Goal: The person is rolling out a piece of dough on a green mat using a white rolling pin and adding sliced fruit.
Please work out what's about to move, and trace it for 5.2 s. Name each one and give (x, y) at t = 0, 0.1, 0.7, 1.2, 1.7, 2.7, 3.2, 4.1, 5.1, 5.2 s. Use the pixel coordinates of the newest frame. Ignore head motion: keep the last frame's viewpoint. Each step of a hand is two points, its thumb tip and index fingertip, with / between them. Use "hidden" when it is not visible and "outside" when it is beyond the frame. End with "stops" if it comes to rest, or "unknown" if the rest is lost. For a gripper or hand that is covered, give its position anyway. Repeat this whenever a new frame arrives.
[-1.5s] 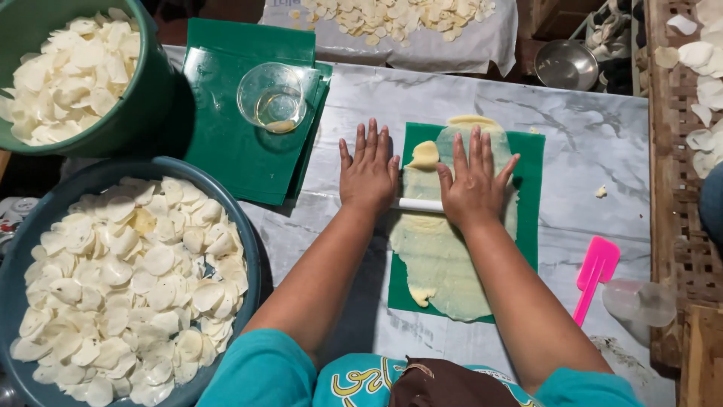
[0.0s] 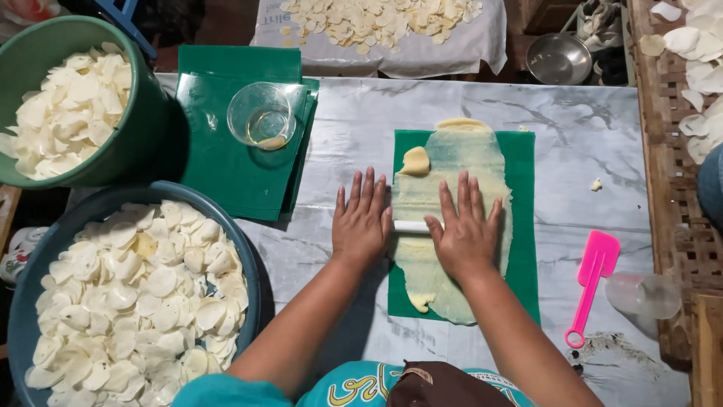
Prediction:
white rolling pin: (411, 227) (412, 235) (413, 207) (415, 236) (413, 207) (413, 176) (414, 183) (414, 173) (414, 154) (410, 150)
left hand: (392, 210)/(383, 178) (390, 226)/(384, 193) (393, 174)/(378, 142) (390, 234)/(385, 200) (395, 180)/(377, 148) (379, 184)/(376, 157) (383, 198)/(373, 169) (377, 179)/(380, 161) (380, 126)/(371, 95) (385, 146)/(373, 116)
right hand: (424, 217)/(443, 183) (424, 235)/(442, 199) (425, 174)/(445, 142) (428, 245)/(450, 207) (427, 187)/(446, 154) (435, 191)/(450, 156) (431, 202)/(454, 167) (439, 188)/(448, 159) (438, 120)/(445, 94) (428, 131)/(432, 103)

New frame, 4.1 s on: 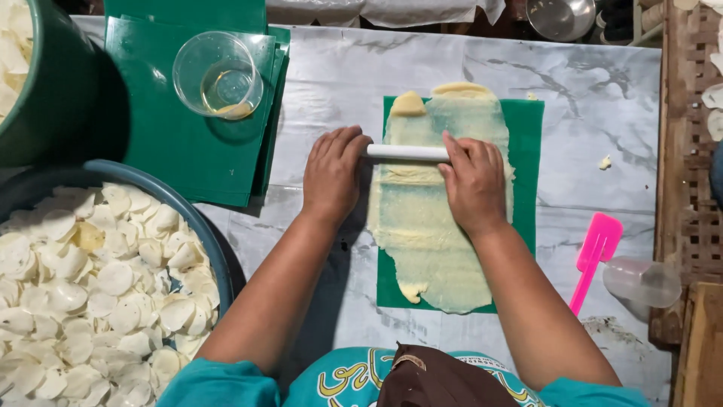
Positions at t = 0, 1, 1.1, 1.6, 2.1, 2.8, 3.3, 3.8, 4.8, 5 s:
white rolling pin: (407, 153) (407, 131) (402, 126) (397, 117) (395, 113) (412, 110) (403, 122) (401, 106) (406, 127) (405, 116)
small rounded dough lump: (408, 105) (408, 105) (408, 105) (404, 98) (406, 119) (408, 134) (408, 134) (408, 134) hidden hidden
left hand: (364, 159)/(368, 138) (368, 96)/(357, 56) (374, 120)/(359, 82) (374, 92)/(355, 57) (372, 87)/(356, 52) (385, 118)/(385, 98) (378, 108)/(364, 74) (369, 73)/(357, 46) (376, 97)/(368, 64) (376, 80)/(365, 37)
right hand: (434, 169)/(446, 136) (437, 90)/(446, 57) (426, 104)/(430, 68) (406, 102)/(408, 96) (411, 121)/(424, 92) (460, 133)/(444, 104) (424, 118)/(441, 83) (428, 83)/(446, 53) (430, 94)/(455, 58) (429, 69)/(452, 31)

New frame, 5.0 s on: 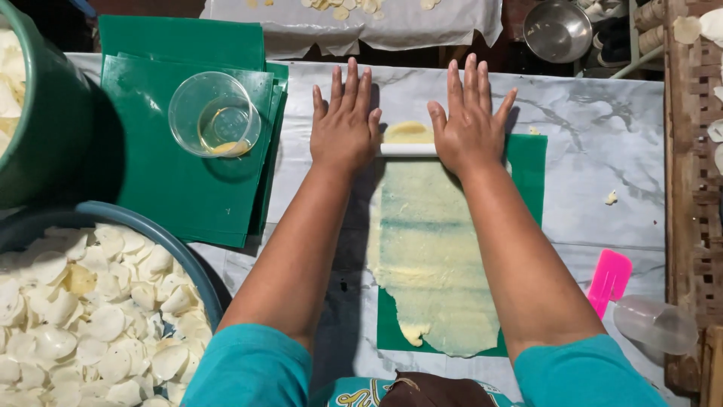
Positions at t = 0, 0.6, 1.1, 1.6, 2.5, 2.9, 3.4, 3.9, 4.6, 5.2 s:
white rolling pin: (407, 149) (405, 142) (402, 152) (406, 206) (422, 276) (419, 287) (416, 290) (416, 312) (411, 345) (422, 315)
left hand: (376, 114)/(365, 71) (370, 92)/(359, 54) (359, 110)/(340, 71) (373, 211)/(365, 185) (385, 254)/(374, 210) (384, 249)/(368, 206) (384, 256)/(367, 213) (387, 265)/(363, 222) (379, 332)/(370, 291) (394, 309)/(386, 267)
right hand: (431, 105)/(454, 65) (430, 98)/(453, 62) (428, 116)/(469, 74) (455, 217)/(445, 198) (468, 264)/(485, 230) (455, 262)/(478, 225) (457, 268)/(483, 231) (454, 271)/(479, 235) (443, 344)/(456, 305) (453, 324)/(477, 289)

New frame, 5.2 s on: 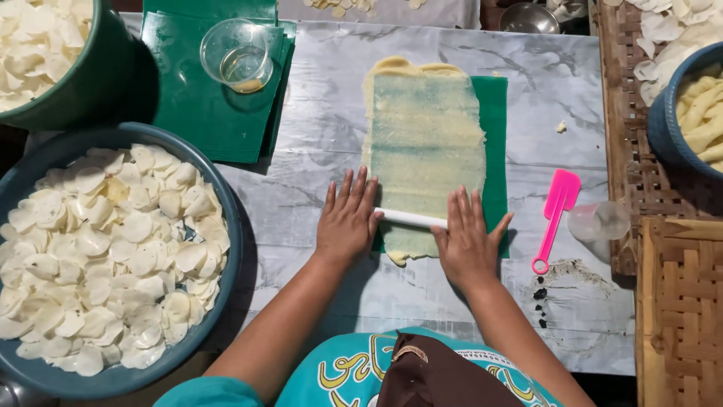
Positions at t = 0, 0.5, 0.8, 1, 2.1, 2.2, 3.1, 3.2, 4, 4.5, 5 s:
white rolling pin: (407, 218) (408, 199) (407, 231) (406, 234) (407, 231) (403, 233) (402, 238) (401, 241) (483, 161) stops
elongated yellow dough piece: hidden hidden hidden outside outside outside (504, 170) (505, 171) (527, 157) stops
left hand: (383, 212)/(376, 179) (386, 176)/(374, 147) (376, 240)/(379, 210) (372, 235)/(377, 208) (365, 232)/(374, 209) (364, 234)/(374, 211) (363, 235)/(373, 224) (363, 236)/(372, 225) (464, 152)/(457, 129) (456, 138)/(443, 111) (460, 135)/(445, 108)
right hand: (433, 227)/(452, 195) (432, 181)/(445, 152) (434, 253)/(443, 222) (550, 224)/(542, 215) outside outside (489, 176)/(507, 168) (486, 178)/(505, 173) (512, 140)/(516, 158) (519, 134)/(541, 105) (512, 137)/(538, 111)

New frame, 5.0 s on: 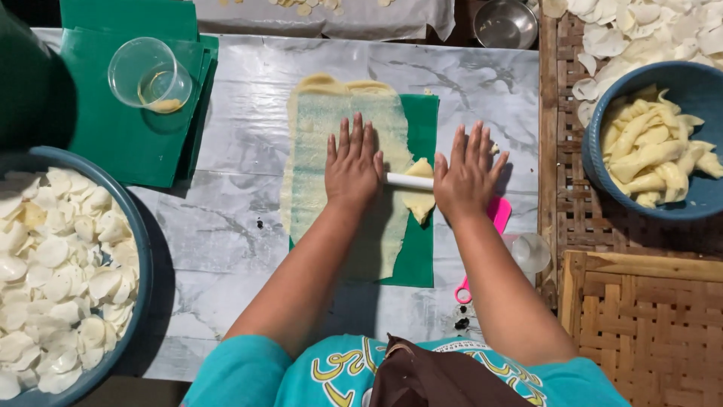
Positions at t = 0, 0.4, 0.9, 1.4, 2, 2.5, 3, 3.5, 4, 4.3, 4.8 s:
white rolling pin: (407, 181) (403, 200) (408, 161) (405, 191) (400, 210) (394, 221) (403, 185) (398, 195) (401, 170) (398, 152) (394, 158)
left hand: (382, 157)/(369, 128) (380, 205)/(373, 171) (386, 145)/(377, 129) (384, 181)/(373, 150) (379, 201)/(373, 173) (373, 222)/(368, 190) (375, 147)/(362, 113) (373, 174)/(364, 142) (374, 160)/(363, 130) (368, 116)/(352, 88) (366, 128)/(351, 99)
right hand: (436, 160)/(463, 132) (440, 217)/(443, 189) (438, 162)/(453, 141) (433, 188)/(454, 159) (425, 206)/(448, 178) (417, 239)/(444, 205) (427, 149)/(458, 120) (421, 178)/(442, 148) (436, 166)/(455, 141) (422, 114)/(444, 89) (420, 130)/(444, 103)

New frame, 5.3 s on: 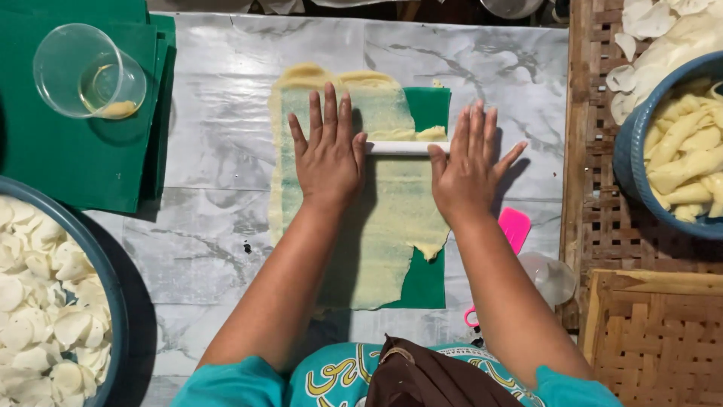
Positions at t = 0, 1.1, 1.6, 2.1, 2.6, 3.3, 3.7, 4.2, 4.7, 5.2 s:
white rolling pin: (395, 148) (408, 115) (408, 146) (407, 98) (402, 99) (413, 213) (410, 240) (403, 266) (406, 276) (399, 324)
left hand: (361, 128)/(345, 87) (389, 102)/(371, 71) (377, 145)/(377, 126) (383, 54)/(367, 16) (388, 100)/(384, 95) (396, 182)/(371, 142) (383, 222)/(369, 179) (383, 257)/(374, 217) (384, 238)/(366, 199) (355, 323)/(365, 309)
right hand: (433, 139)/(462, 107) (442, 88)/(466, 73) (449, 161)/(465, 122) (445, 47)/(472, 14) (437, 119)/(438, 93) (443, 191)/(463, 157) (448, 226)/(465, 194) (436, 270)/(459, 237) (443, 248)/(459, 215) (445, 334)/(437, 315)

